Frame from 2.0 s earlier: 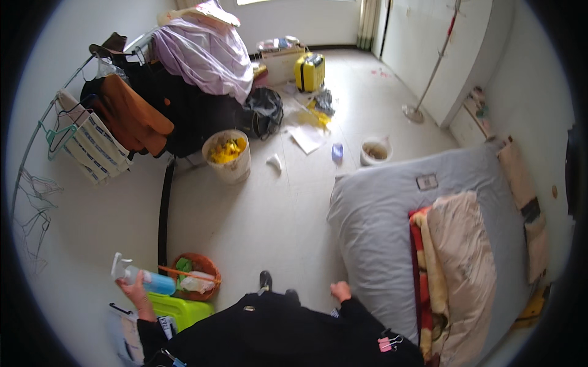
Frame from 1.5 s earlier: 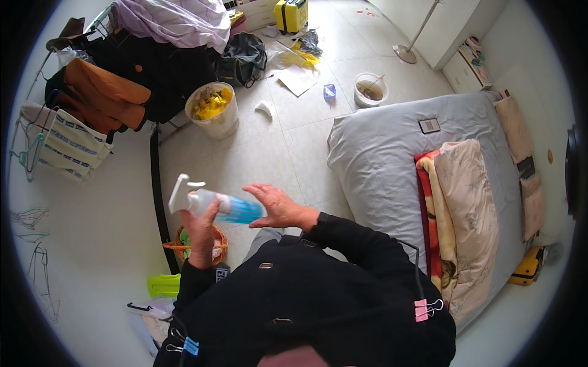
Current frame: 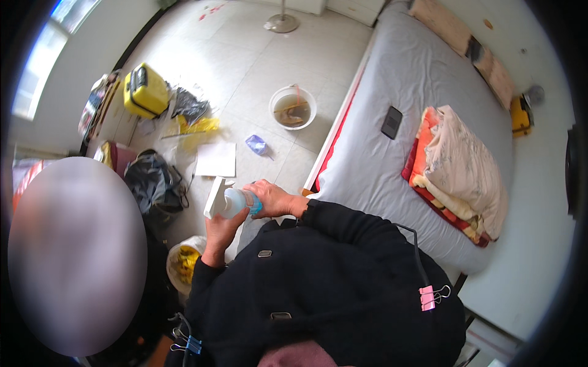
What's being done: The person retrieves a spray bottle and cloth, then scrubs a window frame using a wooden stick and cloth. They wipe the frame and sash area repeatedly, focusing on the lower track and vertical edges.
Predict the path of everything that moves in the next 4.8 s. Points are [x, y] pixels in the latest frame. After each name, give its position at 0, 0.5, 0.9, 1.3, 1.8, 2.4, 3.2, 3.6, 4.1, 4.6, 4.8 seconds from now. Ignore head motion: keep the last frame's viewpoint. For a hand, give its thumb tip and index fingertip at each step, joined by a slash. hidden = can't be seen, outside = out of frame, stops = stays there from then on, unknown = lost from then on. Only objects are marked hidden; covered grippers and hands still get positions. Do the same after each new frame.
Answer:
blue spray bottle with white trigger: [235, 201] [223, 125] [240, 93] [257, 71] [275, 57] [274, 58] [284, 67] [279, 74] stops
white bucket with red handle: [292, 107] [292, 107] [292, 107] [292, 107] [292, 107] [292, 107] [292, 107] [294, 96] [300, 83] [303, 93] [303, 93]
left hand: [247, 211]/[229, 189] [230, 134]/[224, 114] [243, 101]/[239, 92] [259, 78]/[253, 74] [278, 64]/[272, 56] [276, 64]/[273, 57] [284, 73]/[283, 65] [278, 80]/[277, 72] [266, 93]/[262, 89] [287, 97]/[289, 99] [288, 96]/[291, 99]
right hand: [256, 214]/[244, 191] [344, 167]/[345, 170] [372, 145]/[385, 148] [383, 137]/[397, 141] [384, 140]/[399, 142] [389, 148]/[403, 148] [299, 109]/[298, 113] [291, 96]/[292, 101] [303, 82]/[302, 84] [326, 92]/[325, 93] [316, 95]/[316, 91]

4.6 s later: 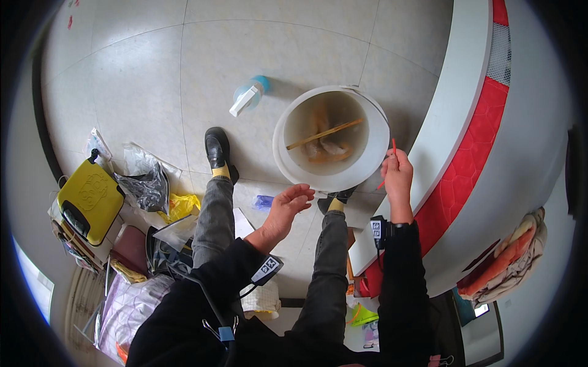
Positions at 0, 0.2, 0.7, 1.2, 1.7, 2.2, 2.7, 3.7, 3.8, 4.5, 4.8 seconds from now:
stained gray-brown cloth: [324, 142] [324, 142] [323, 136] [332, 162] [329, 164] [323, 148] [327, 176] [340, 145] [341, 147] [334, 165] [325, 153]
left hand: [305, 197]/[309, 188] [305, 189]/[310, 181] [304, 177]/[310, 171] [315, 154]/[315, 157] [315, 152]/[317, 149] [309, 149]/[304, 148] [322, 155]/[317, 147] [320, 157]/[320, 144] [314, 152]/[312, 142] [318, 141]/[328, 146] [313, 141]/[316, 144]
right hand: [392, 153]/[390, 149] [370, 159]/[367, 146] [326, 142]/[326, 144] [339, 199]/[344, 191] [350, 177]/[355, 181] [330, 142]/[332, 140] [338, 211]/[339, 201] [338, 150]/[329, 147] [340, 152]/[330, 149] [342, 151]/[325, 162] [334, 142]/[319, 163]

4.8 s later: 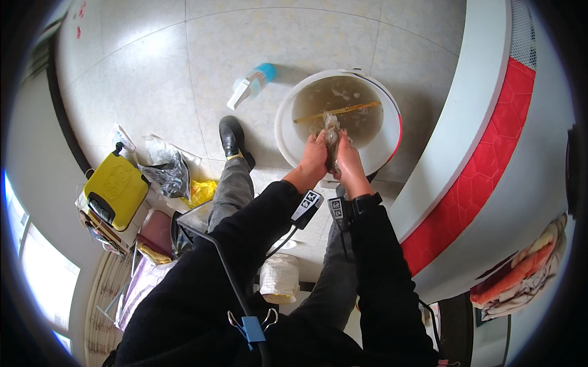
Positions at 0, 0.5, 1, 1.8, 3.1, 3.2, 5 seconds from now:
stained gray-brown cloth: [332, 142] [327, 140] [337, 163] [325, 145] [333, 164] [334, 164] [324, 165]
left hand: [322, 129]/[327, 131] [319, 129]/[325, 132] [335, 139]/[344, 125] [325, 137]/[321, 134] [344, 154]/[341, 151] [344, 152]/[342, 150] [321, 149]/[319, 144]
right hand: [344, 129]/[329, 152] [331, 132]/[332, 150] [346, 147]/[327, 156] [332, 141]/[327, 154] [329, 175]/[328, 175] [325, 178]/[327, 179] [343, 134]/[341, 129]

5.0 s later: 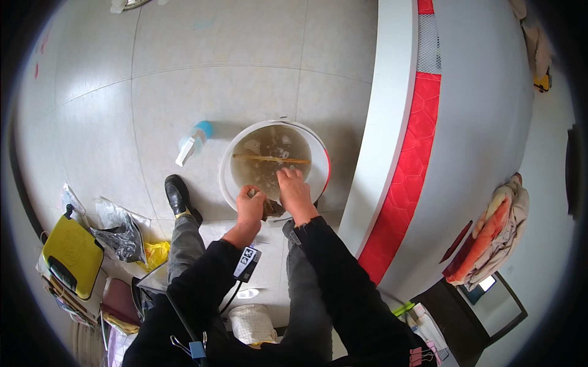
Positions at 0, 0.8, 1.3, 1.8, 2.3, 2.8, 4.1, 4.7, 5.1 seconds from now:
stained gray-brown cloth: [267, 206] [277, 204] [281, 231] [270, 222] [278, 231] [266, 237] [268, 263] [275, 252] [282, 237]
flat wooden stick: [271, 159] [271, 159] [271, 159] [271, 159] [271, 159] [271, 159] [286, 179] [285, 185] [271, 203]
left hand: [262, 193]/[259, 189] [260, 198]/[261, 185] [257, 204]/[264, 201] [262, 233]/[280, 229] [274, 215]/[275, 221] [263, 235]/[282, 226] [271, 252]/[284, 253] [280, 234]/[290, 234] [279, 232]/[284, 204]
right hand: [279, 176]/[277, 172] [295, 195]/[292, 194] [324, 236]/[310, 241] [290, 230]/[288, 209] [269, 249]/[287, 218] [274, 245]/[276, 231] [306, 198]/[315, 202] [308, 206]/[311, 202] [301, 218]/[300, 209]

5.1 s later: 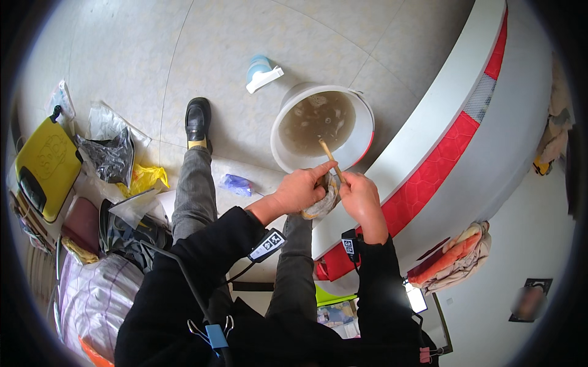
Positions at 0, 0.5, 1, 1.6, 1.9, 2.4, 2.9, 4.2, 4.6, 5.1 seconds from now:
stained gray-brown cloth: [322, 196] [325, 188] [315, 177] [306, 174] [301, 177] [305, 176] [304, 176] [306, 175] [307, 178] [299, 182]
flat wooden stick: [333, 162] [338, 174] [361, 141] [391, 96] [337, 157] [463, 111] [399, 149] [432, 122] [410, 135] [443, 74]
left hand: [321, 190]/[334, 167] [328, 173]/[332, 166] [316, 159]/[323, 154] [309, 151]/[316, 147] [309, 156]/[311, 154] [312, 156]/[315, 154] [309, 156]/[312, 154] [313, 155]/[315, 154] [315, 157]/[318, 156] [308, 161]/[313, 159]
right hand: [344, 184]/[343, 175] [378, 152]/[363, 165] [324, 157]/[321, 143] [375, 163]/[375, 154] [351, 184]/[352, 183] [449, 135]/[456, 132] [397, 160]/[395, 161] [422, 148]/[426, 144] [405, 163]/[409, 158] [446, 117]/[448, 104]

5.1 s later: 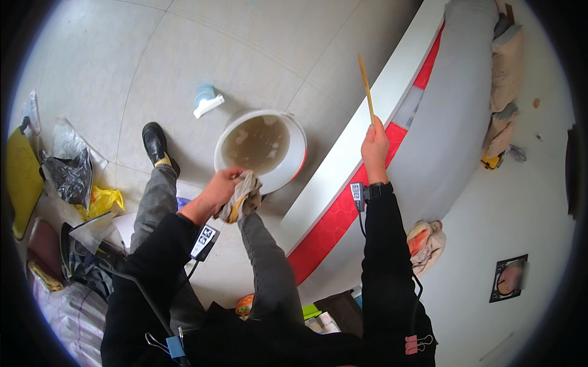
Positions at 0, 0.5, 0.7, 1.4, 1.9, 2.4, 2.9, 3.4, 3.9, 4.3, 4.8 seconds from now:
stained gray-brown cloth: [241, 196] [228, 177] [238, 158] [266, 157] [265, 157] [266, 155] [265, 153] [263, 157] [265, 155] stops
flat wooden stick: [367, 91] [403, 83] [407, 63] [406, 59] [401, 58] [391, 66] [401, 61] [398, 55] [383, 56] [396, 46] [425, 41]
left hand: [247, 177]/[252, 176] [240, 156]/[245, 157] [246, 138]/[252, 137] [271, 139]/[274, 136] [271, 139]/[273, 137] [269, 138]/[273, 137] [270, 136]/[274, 134] [267, 139]/[271, 137] [268, 138]/[272, 135] [270, 139]/[273, 136] [277, 140]/[280, 139]
right hand: [371, 128]/[374, 117] [402, 110]/[404, 105] [402, 79]/[405, 79] [401, 74]/[403, 76] [395, 74]/[398, 76] [389, 75]/[391, 79] [396, 73]/[398, 77] [395, 70]/[396, 72] [384, 72]/[385, 72] [394, 65]/[397, 62] [417, 57]/[420, 58]

